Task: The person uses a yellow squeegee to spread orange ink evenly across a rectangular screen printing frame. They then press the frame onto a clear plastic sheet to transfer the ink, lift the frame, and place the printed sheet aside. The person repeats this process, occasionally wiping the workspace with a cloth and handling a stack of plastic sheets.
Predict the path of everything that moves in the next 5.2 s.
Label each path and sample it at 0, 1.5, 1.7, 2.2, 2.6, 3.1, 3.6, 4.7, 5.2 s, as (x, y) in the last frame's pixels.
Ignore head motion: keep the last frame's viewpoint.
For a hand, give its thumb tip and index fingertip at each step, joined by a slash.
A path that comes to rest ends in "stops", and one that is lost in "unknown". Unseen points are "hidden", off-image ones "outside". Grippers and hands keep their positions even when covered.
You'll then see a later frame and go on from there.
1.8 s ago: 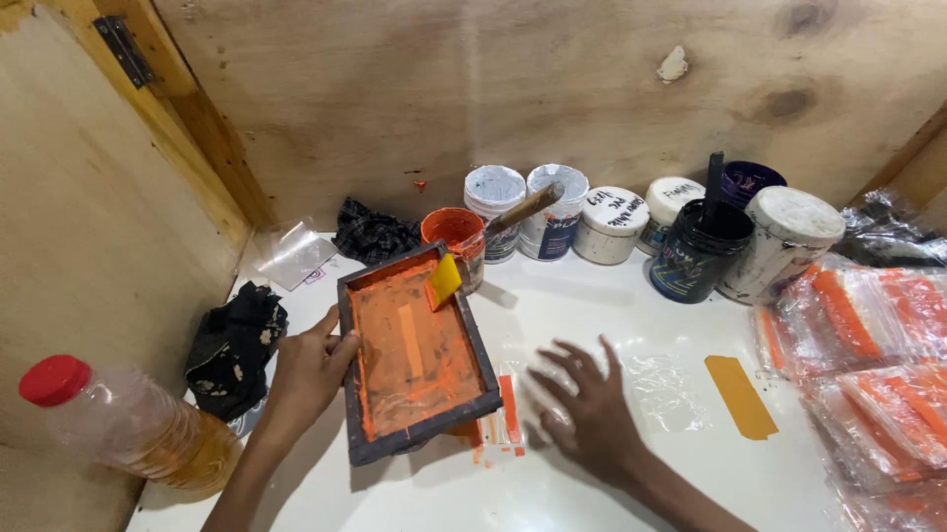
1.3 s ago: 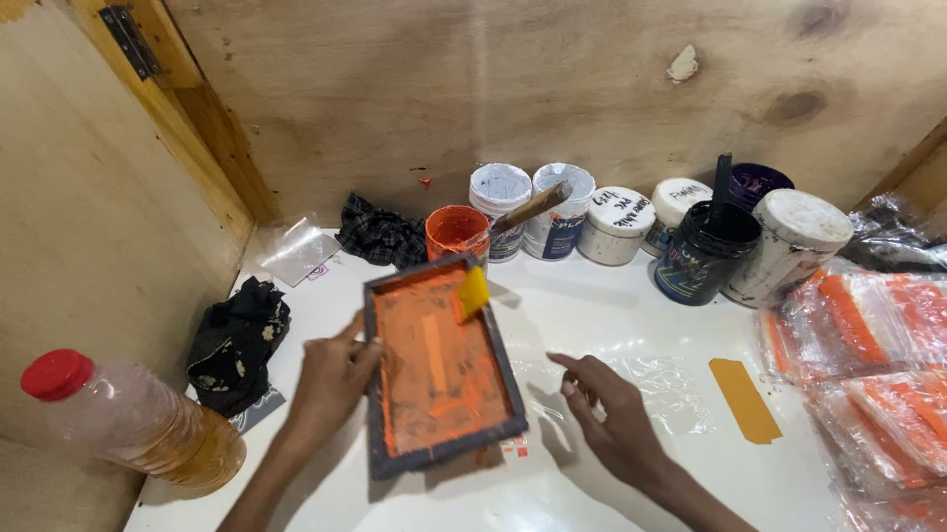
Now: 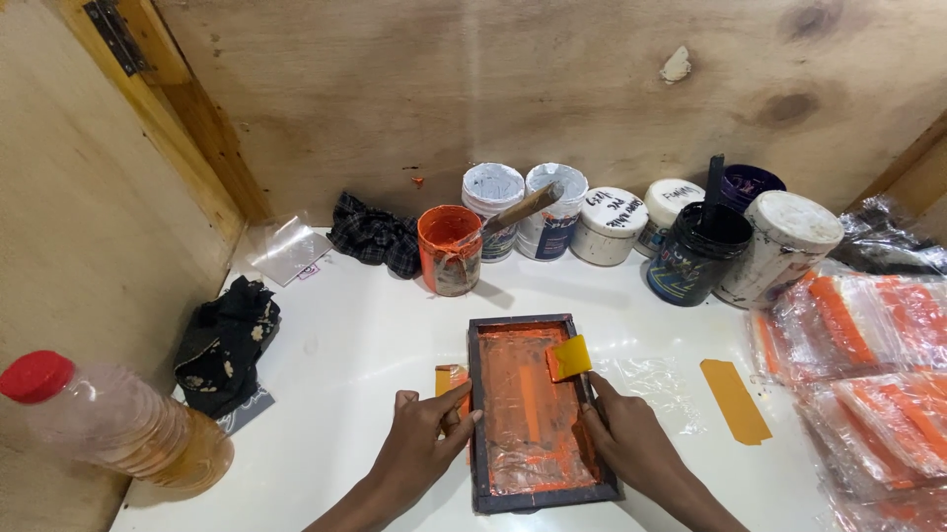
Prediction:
yellow squeegee: (568, 358) (561, 361) (560, 360) (537, 339) (516, 336) (516, 343) (520, 391) (528, 338) (540, 364)
left hand: (479, 419)/(475, 385) (479, 374)/(487, 329) stops
right hand: (586, 406)/(579, 386) (562, 365)/(563, 328) (567, 361)/(560, 334) (556, 335)/(542, 322) (529, 342)/(525, 334) (541, 360)/(520, 347) (547, 399)/(525, 390) (540, 344)/(534, 341) (566, 381)/(544, 368)

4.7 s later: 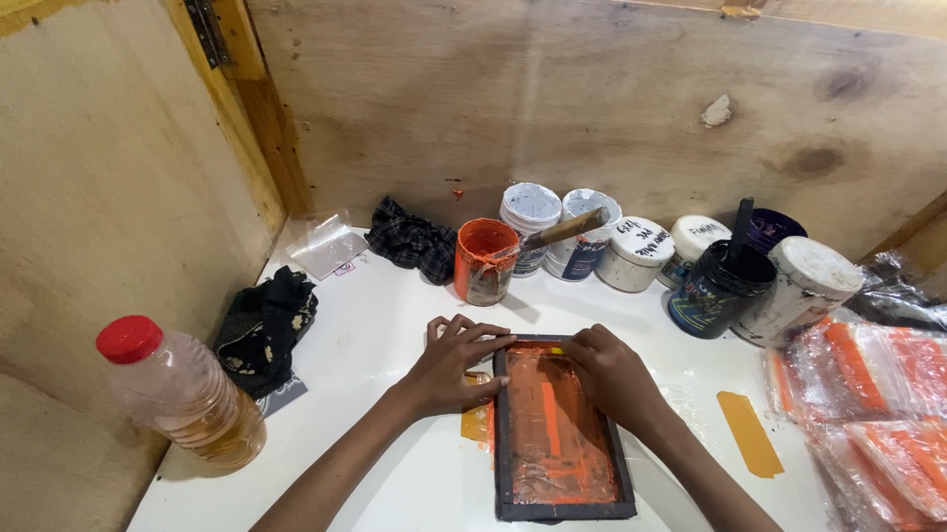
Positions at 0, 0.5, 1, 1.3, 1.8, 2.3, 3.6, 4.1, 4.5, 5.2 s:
yellow squeegee: (555, 350) (562, 377) (546, 427) (549, 439) (548, 344) (541, 370) (564, 458) (561, 456) (550, 399) (583, 366)
right hand: (566, 357)/(560, 354) (586, 396)/(566, 381) (558, 454)/(551, 431) (563, 437)/(560, 443) (556, 349)/(553, 343) (564, 382)/(544, 367) (569, 444)/(555, 437) (558, 454)/(559, 438) (547, 396)/(555, 391) (579, 365)/(602, 369)

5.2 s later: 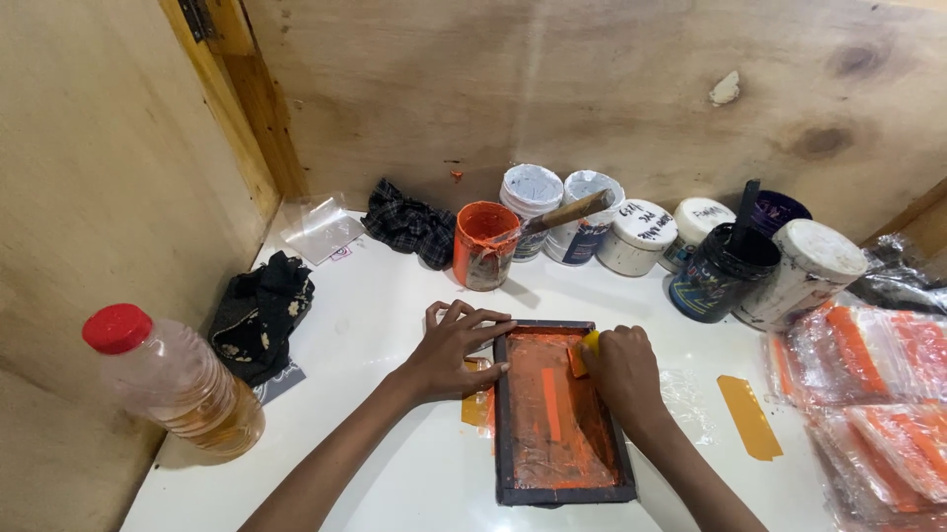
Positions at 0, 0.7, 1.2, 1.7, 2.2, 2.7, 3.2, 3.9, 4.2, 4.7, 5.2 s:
left hand: (507, 372)/(514, 328) (510, 368)/(514, 323) (505, 376)/(479, 331) (519, 394)/(507, 360) (511, 391)/(509, 370) (512, 394)/(513, 363) (509, 395)/(510, 368) (510, 393)/(514, 370) (515, 386)/(514, 369) stops
right hand: (581, 350)/(604, 354) (610, 346)/(640, 378) (614, 356)/(609, 345) (605, 365)/(603, 334) (601, 369)/(603, 334) (602, 366)/(602, 334) (600, 366)/(601, 334) (601, 362)/(604, 334) (590, 371)/(603, 333) (589, 382)/(604, 333) (588, 382)/(606, 336)

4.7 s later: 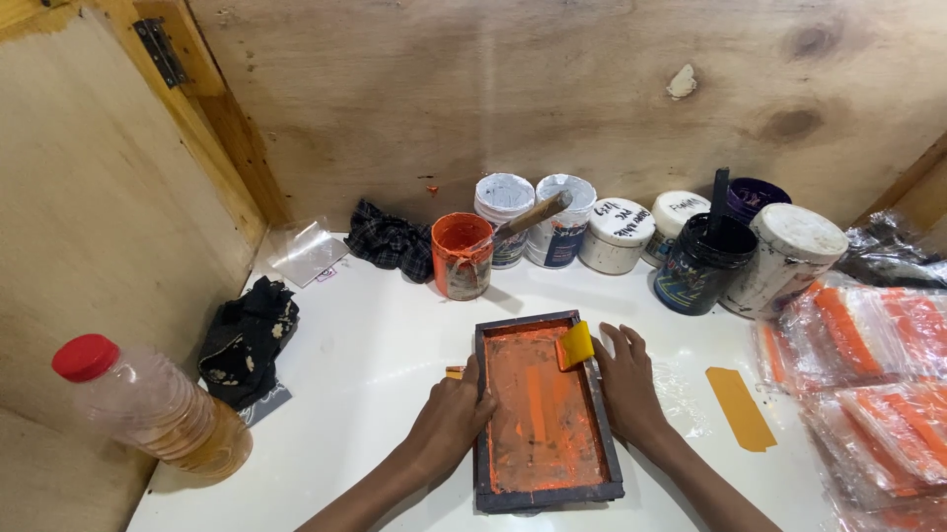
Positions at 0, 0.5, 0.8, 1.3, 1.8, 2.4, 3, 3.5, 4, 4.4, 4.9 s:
screen printing frame: (543, 409) (543, 408) (542, 407) (509, 377) (451, 345) (511, 386) (574, 374) (621, 344) (590, 374) (566, 403) (564, 403)
yellow squeegee: (574, 346) (574, 346) (574, 346) (540, 312) (485, 274) (537, 318) (602, 313) (660, 292) (617, 320) (591, 346) (591, 346)
clear plastic sheet with orange stripes: (678, 399) (678, 399) (678, 399) (678, 399) (678, 399) (678, 399) (678, 399) (502, 403) (487, 404) (471, 399) (471, 396)
left hand: (490, 393)/(494, 376) (491, 389)/(496, 376) (488, 388)/(493, 367) (459, 357)/(454, 333) (392, 329)/(402, 330) (456, 367)/(452, 342) (460, 356)/(469, 346) (462, 365)/(467, 369) (455, 374)/(454, 360) (445, 372)/(446, 355) (445, 373)/(445, 355)
right hand: (577, 385)/(588, 334) (577, 385)/(591, 337) (581, 383)/(592, 337) (595, 363)/(586, 341) (555, 393)/(537, 381) (585, 363)/(570, 336) (624, 369)/(620, 343) (677, 345)/(672, 322) (637, 373)/(638, 351) (613, 397)/(613, 379) (610, 400)/(610, 387)

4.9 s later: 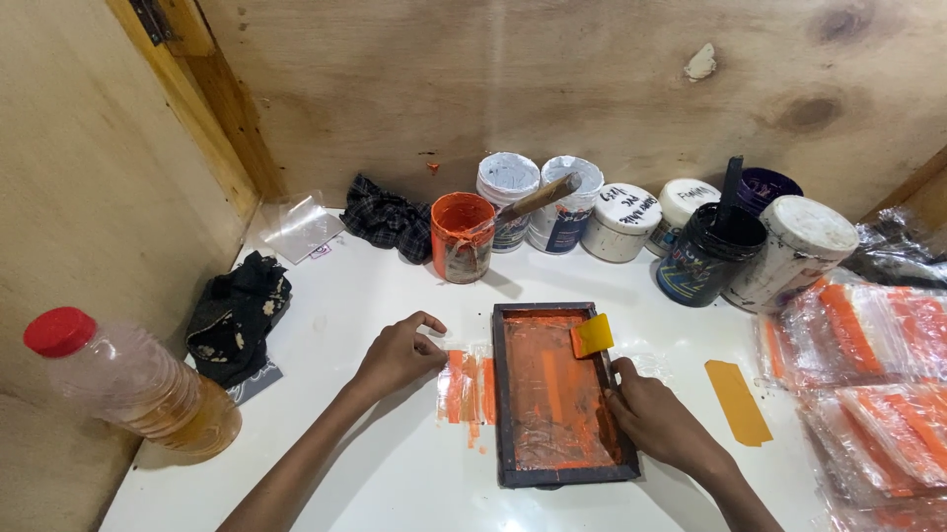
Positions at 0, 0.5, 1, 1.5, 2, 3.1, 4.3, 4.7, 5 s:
yellow squeegee: (592, 337) (592, 337) (592, 337) (592, 337) (591, 339) (541, 315) (540, 331) stops
left hand: (441, 359)/(442, 341) (441, 358)/(441, 340) (441, 358)/(441, 339) (449, 326)/(433, 314) (529, 455)/(507, 363) (521, 503)/(511, 383) (544, 516)/(512, 407) (541, 509)/(508, 402) (540, 509)/(510, 402)
right hand: (608, 392)/(608, 378) (610, 390)/(614, 391) (606, 394)/(609, 386) (600, 376)/(616, 382) (603, 340)/(607, 321) (567, 327)/(553, 322) (552, 336)/(546, 333) stops

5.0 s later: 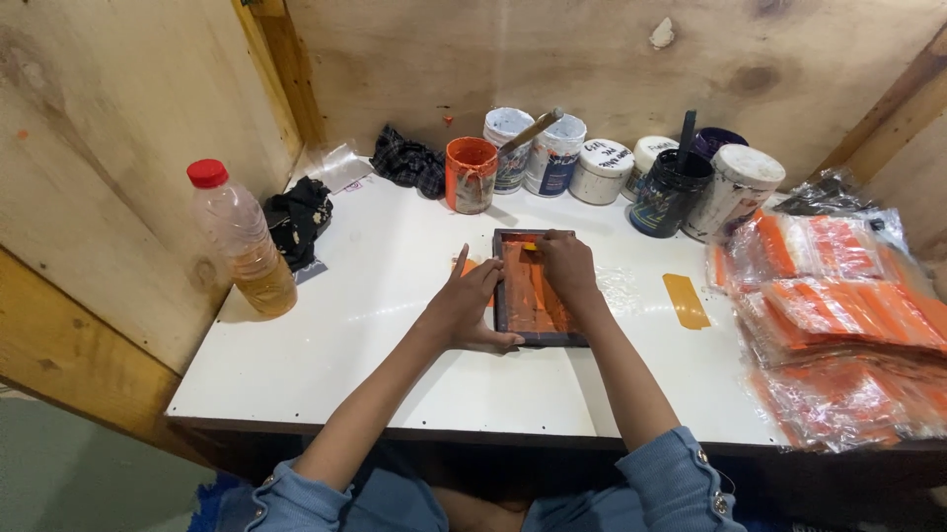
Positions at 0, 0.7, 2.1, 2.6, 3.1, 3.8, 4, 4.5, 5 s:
yellow squeegee: (530, 245) (535, 283) (548, 315) (550, 319) (539, 296) (536, 245) (539, 242) (573, 235) (568, 252)
left hand: (526, 344)/(506, 281) (525, 342)/(503, 280) (519, 348)/(510, 282) (520, 350)/(511, 280) (519, 350)/(510, 278) (519, 349)/(508, 278) (519, 349)/(509, 278) (457, 254)/(453, 238) (456, 258)/(456, 261)
right hand: (543, 252)/(536, 248) (550, 285)/(542, 284) (546, 315)/(551, 300) (545, 316)/(550, 298) (533, 295)/(544, 280) (534, 241)/(544, 235) (534, 237)/(549, 234) (581, 226)/(582, 232) (579, 248)/(585, 243)

